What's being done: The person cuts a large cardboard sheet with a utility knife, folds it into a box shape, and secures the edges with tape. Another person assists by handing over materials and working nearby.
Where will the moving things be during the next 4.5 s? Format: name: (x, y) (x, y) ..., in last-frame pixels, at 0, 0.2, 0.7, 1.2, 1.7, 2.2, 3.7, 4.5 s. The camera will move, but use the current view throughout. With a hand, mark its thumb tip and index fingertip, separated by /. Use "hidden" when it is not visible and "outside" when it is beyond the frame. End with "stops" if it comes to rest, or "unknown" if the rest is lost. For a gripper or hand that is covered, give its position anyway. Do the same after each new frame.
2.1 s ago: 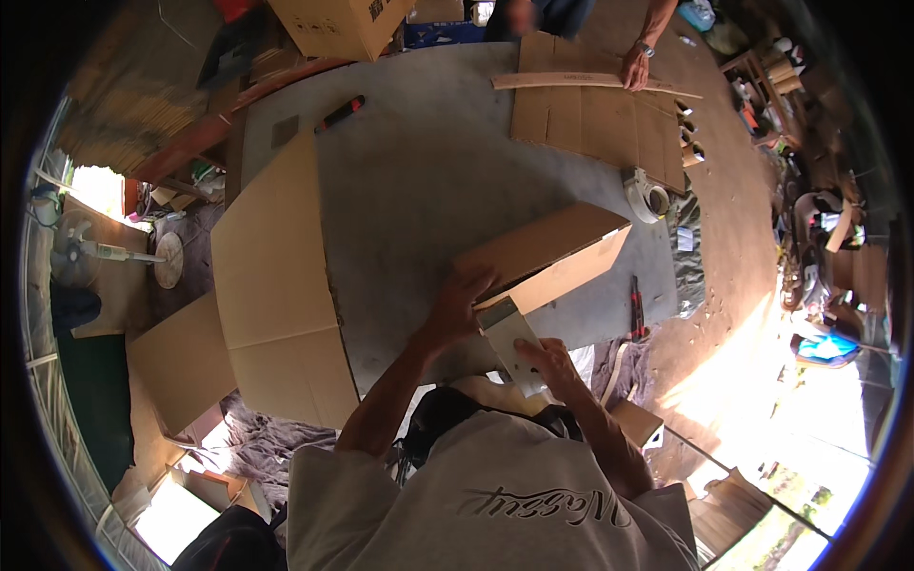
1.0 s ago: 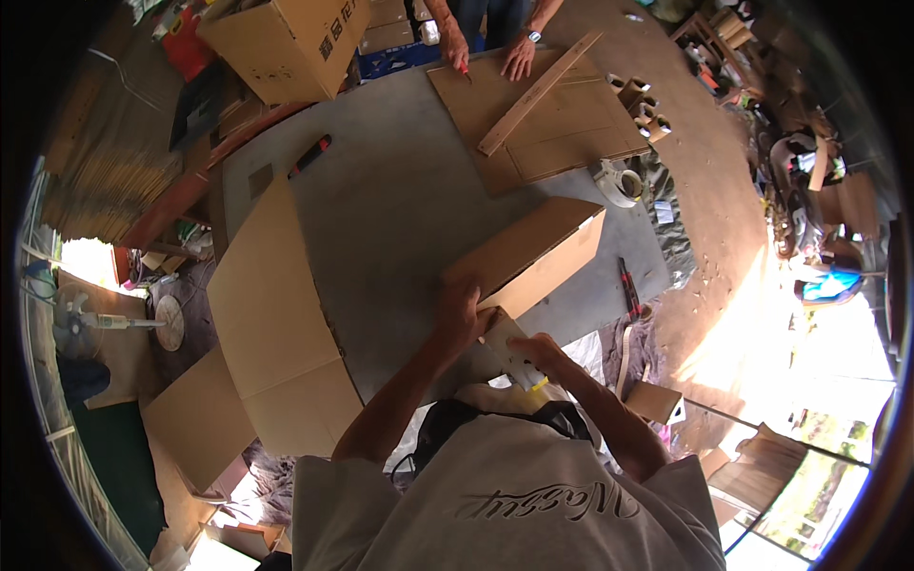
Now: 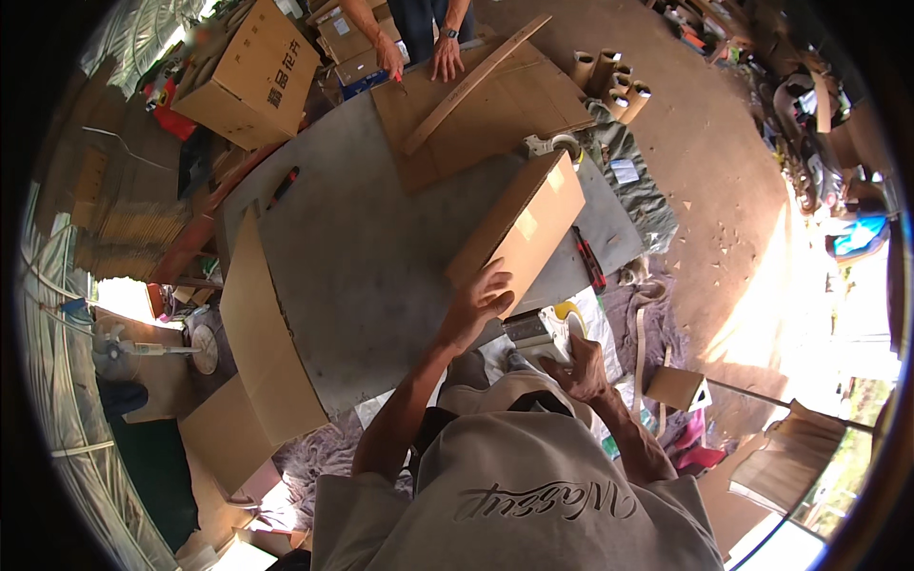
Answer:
tape dispenser with yellow roll: (547, 328) (542, 339) (456, 329) (458, 321) (464, 317) (472, 326) (555, 318) (527, 344)
left hand: (510, 290)/(508, 272) (516, 312)/(519, 309) (436, 291)/(436, 292) (449, 253)/(451, 253) (477, 252)/(473, 235) (504, 289)/(497, 234) (494, 284)/(498, 230) (496, 286)/(501, 233)
right hand: (543, 361)/(557, 345) (540, 371)/(556, 359) (445, 353)/(466, 354) (437, 334)/(457, 339) (438, 327)/(459, 336) (437, 329)/(457, 337) (530, 330)/(541, 333) (554, 343)/(535, 339)

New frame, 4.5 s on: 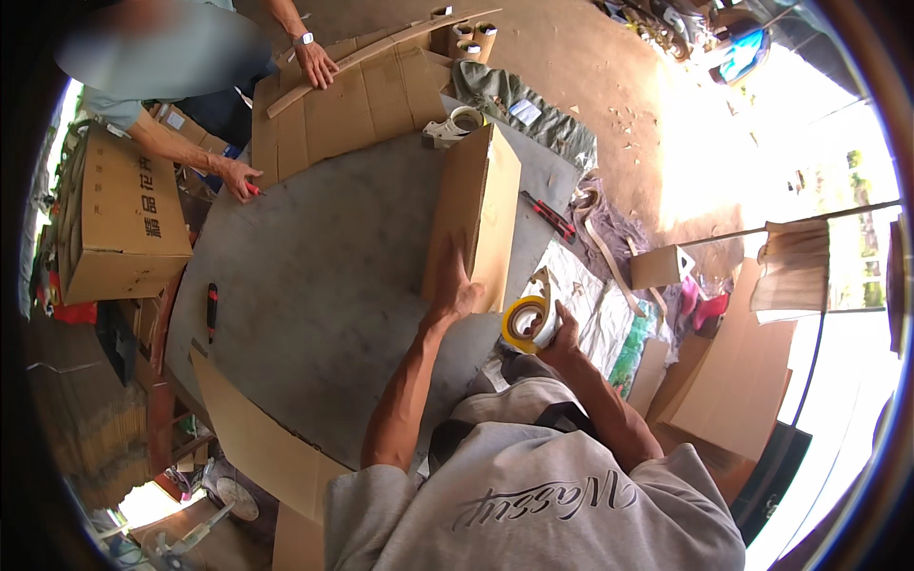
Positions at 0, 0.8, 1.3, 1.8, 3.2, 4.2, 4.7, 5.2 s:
folded cardboard box: (474, 217) (479, 216) (464, 218) (457, 219) (408, 235) stops
tape dispenser with yellow roll: (533, 317) (531, 253) (521, 299) (521, 256) (438, 356) (441, 360) (448, 367) (440, 366)
left hand: (479, 284)/(454, 232) (474, 278)/(448, 232) (426, 280)/(426, 284) (449, 285)/(434, 280) (399, 339)/(401, 341) (363, 309)/(354, 311) (362, 320)/(357, 321) (359, 314)/(344, 299)
right hand: (556, 302)/(538, 308) (555, 245)/(540, 243) (548, 282)/(529, 286) (536, 242)/(514, 248) (448, 374)/(456, 360) (442, 379)/(461, 370) (463, 383)/(461, 375) (451, 384)/(453, 374)

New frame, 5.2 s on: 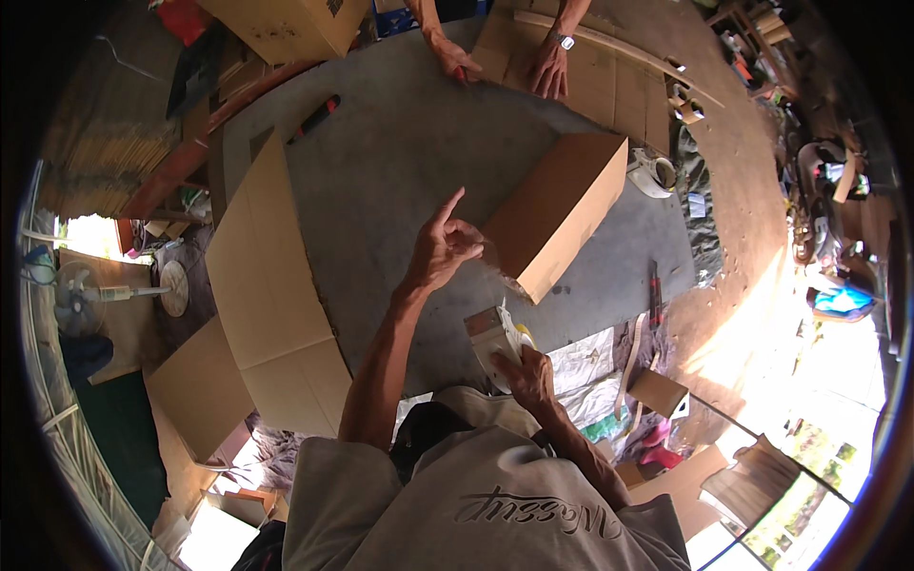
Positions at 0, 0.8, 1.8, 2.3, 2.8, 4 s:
tape dispenser with yellow roll: (500, 340) (501, 318) (508, 319) (543, 350) (597, 299) (589, 293)
left hand: (478, 242)/(474, 218) (465, 225)/(467, 225) (523, 236)/(507, 211) (524, 269)/(536, 214) (523, 277)/(542, 221) (518, 267)/(528, 215)
right hand: (497, 363)/(503, 354) (476, 333)/(498, 338) (481, 330)/(500, 335) (514, 367)/(532, 364) (573, 316)/(589, 310) (563, 303)/(571, 302)

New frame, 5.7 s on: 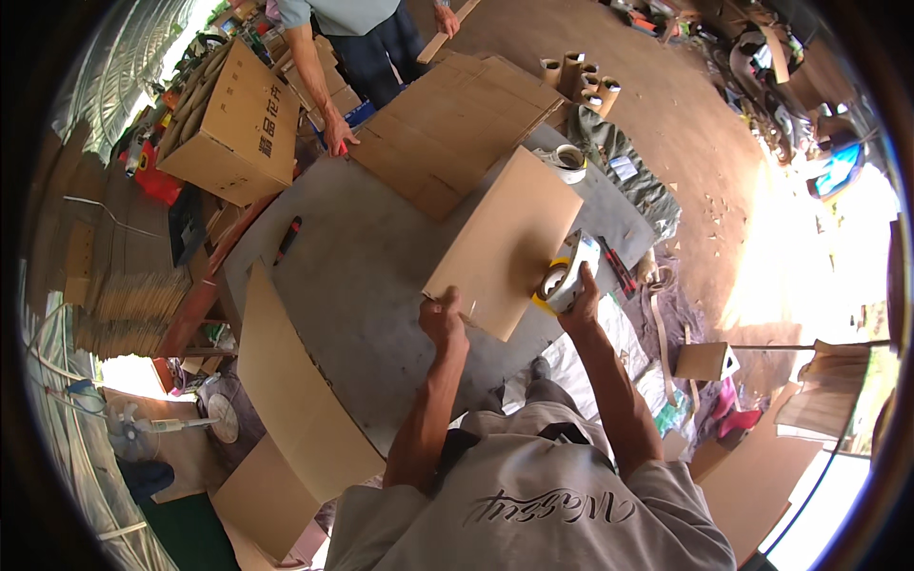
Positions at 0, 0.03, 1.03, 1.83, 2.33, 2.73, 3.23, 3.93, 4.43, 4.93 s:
tape dispenser with yellow roll: (567, 276) (565, 277) (544, 366) (468, 371) (472, 363) (478, 364) (487, 366) (561, 324) (558, 310) (558, 315)
left hand: (453, 287)/(446, 287) (458, 293)/(446, 291) (519, 356)/(522, 360) (443, 337)/(447, 337) (435, 295)/(436, 302) (448, 291)/(446, 286) (494, 316)/(476, 277) (489, 318)/(481, 262) (492, 318)/(477, 265) (502, 311)/(479, 266)
right hand: (587, 263)/(566, 266) (586, 265)/(566, 267) (544, 393)/(548, 370) (468, 381)/(487, 380) (463, 376)/(487, 381) (467, 376)/(491, 383) (466, 385)/(486, 384) (544, 349)/(560, 336) (537, 328)/(555, 324) (536, 326)/(549, 327)

